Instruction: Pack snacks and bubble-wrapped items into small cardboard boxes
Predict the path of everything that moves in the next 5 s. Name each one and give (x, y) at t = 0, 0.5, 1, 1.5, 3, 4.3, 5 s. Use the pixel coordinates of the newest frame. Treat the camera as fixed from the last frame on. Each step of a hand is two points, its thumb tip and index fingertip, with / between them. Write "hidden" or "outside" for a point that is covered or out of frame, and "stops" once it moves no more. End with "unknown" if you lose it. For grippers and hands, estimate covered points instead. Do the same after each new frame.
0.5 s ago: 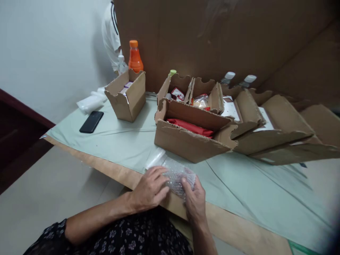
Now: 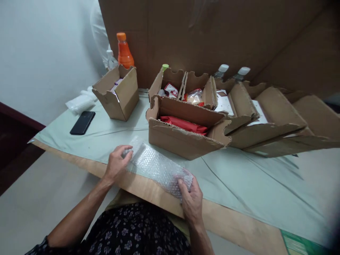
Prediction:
clear bubble wrap strip: (158, 167) (174, 172) (173, 172) (174, 173) (130, 146) (129, 163) (132, 166)
left hand: (130, 150)/(131, 148) (131, 160)/(133, 154) (148, 165)/(154, 163) (139, 156)/(134, 152) (125, 163)/(126, 155) (121, 178)/(124, 171) (124, 167)/(126, 161)
right hand: (182, 178)/(183, 170) (223, 184)/(234, 176) (174, 177)/(169, 170) (210, 175)/(212, 171) (152, 175)/(150, 167) (137, 175)/(132, 172) (138, 174)/(136, 163)

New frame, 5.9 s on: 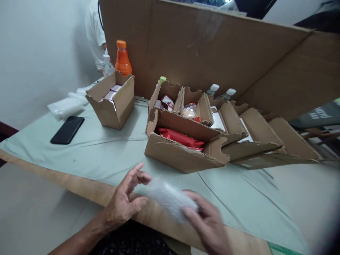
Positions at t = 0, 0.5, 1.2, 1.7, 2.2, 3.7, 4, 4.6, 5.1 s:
cardboard box with red snack bags: (183, 145) (183, 145) (183, 145) (183, 145) (142, 161) (116, 140) (119, 134) (139, 108) (137, 105)
clear bubble wrap strip: (169, 198) (172, 135) (157, 140) (114, 158) (114, 158) (114, 158) (114, 158) hidden hidden
left hand: (145, 194)/(142, 164) (154, 164)/(149, 144) (152, 162)/(151, 143) (159, 153)/(153, 136) (121, 182)/(116, 177) (119, 198)/(107, 177) (121, 189)/(116, 168) (146, 146)/(141, 127) (116, 170)/(120, 161)
right hand: (184, 207)/(178, 200) (173, 128)/(173, 130) (161, 137)/(160, 136) (208, 166)/(210, 157) (174, 195)/(184, 172) (141, 126)/(146, 114) (144, 128)/(143, 119) (150, 134)/(147, 131) (125, 125)/(124, 113)

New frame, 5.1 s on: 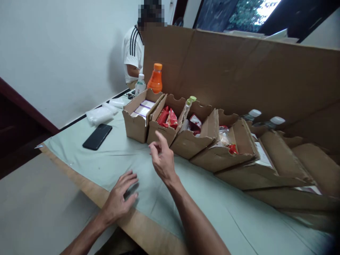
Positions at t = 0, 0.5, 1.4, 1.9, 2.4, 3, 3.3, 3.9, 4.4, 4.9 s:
cardboard box with white and purple packs: (141, 115) (132, 128) (242, 206) (240, 201) (237, 197) stops
clear bubble wrap strip: (100, 115) (100, 115) (100, 115) (103, 113) (132, 161) (150, 189) (154, 194) (185, 250) outside (195, 235)
left hand: (136, 190)/(141, 180) (110, 189)/(103, 172) (177, 179)/(178, 159) (103, 113)/(100, 116) (125, 168)/(125, 168) (145, 194)/(145, 179) (147, 188)/(141, 169) (164, 227)/(163, 191) (155, 218)/(152, 216) (164, 205)/(172, 190)
right hand: (153, 145)/(153, 132) (136, 146)/(132, 147) (269, 249)/(272, 227) unknown

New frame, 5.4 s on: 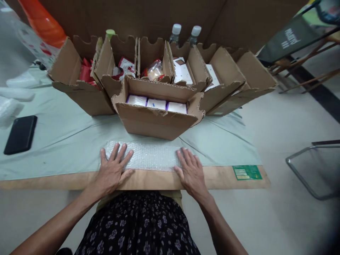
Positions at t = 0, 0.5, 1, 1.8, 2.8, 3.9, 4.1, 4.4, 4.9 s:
cardboard box with white and purple packs: (157, 110) (157, 110) (157, 110) (157, 110) (157, 110) (157, 110) (157, 110) (159, 113) (114, 120)
clear bubble wrap strip: (148, 156) (147, 160) (130, 161) (134, 157) (132, 163) (164, 102) (161, 101) stops
left hand: (131, 167)/(132, 152) (138, 171)/(138, 154) (135, 158)/(142, 147) (127, 154)/(133, 148) (108, 158)/(96, 140) (154, 98)/(140, 111) (121, 96)/(122, 89) (130, 109)/(130, 98) unknown
right hand: (176, 165)/(177, 151) (181, 156)/(182, 156) (159, 161)/(158, 143) (145, 158)/(140, 152) (160, 164)/(162, 148) (177, 95)/(185, 111) (221, 99)/(212, 98) (183, 122)/(191, 103) (160, 136)/(168, 108)

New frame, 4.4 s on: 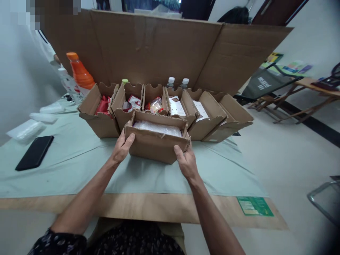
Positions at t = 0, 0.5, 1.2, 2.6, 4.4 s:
cardboard box with white and purple packs: (157, 138) (123, 141) (33, 167) (76, 110) (76, 110)
right hand: (177, 146)/(184, 132) (157, 157)/(163, 135) (70, 140)/(79, 125) (107, 185)/(108, 185) (234, 113)/(236, 116)

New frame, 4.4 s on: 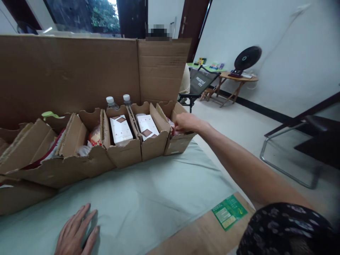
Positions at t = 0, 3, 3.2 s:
small wad of bubble wrap: (173, 126) (99, 208) outside
folded bubble wrap piece: hidden (141, 79) (68, 191)
left hand: (93, 228)/(96, 210) (91, 221)/(98, 213) outside
right hand: (176, 118)/(178, 121) (140, 68)/(146, 81) (79, 177)/(86, 185)

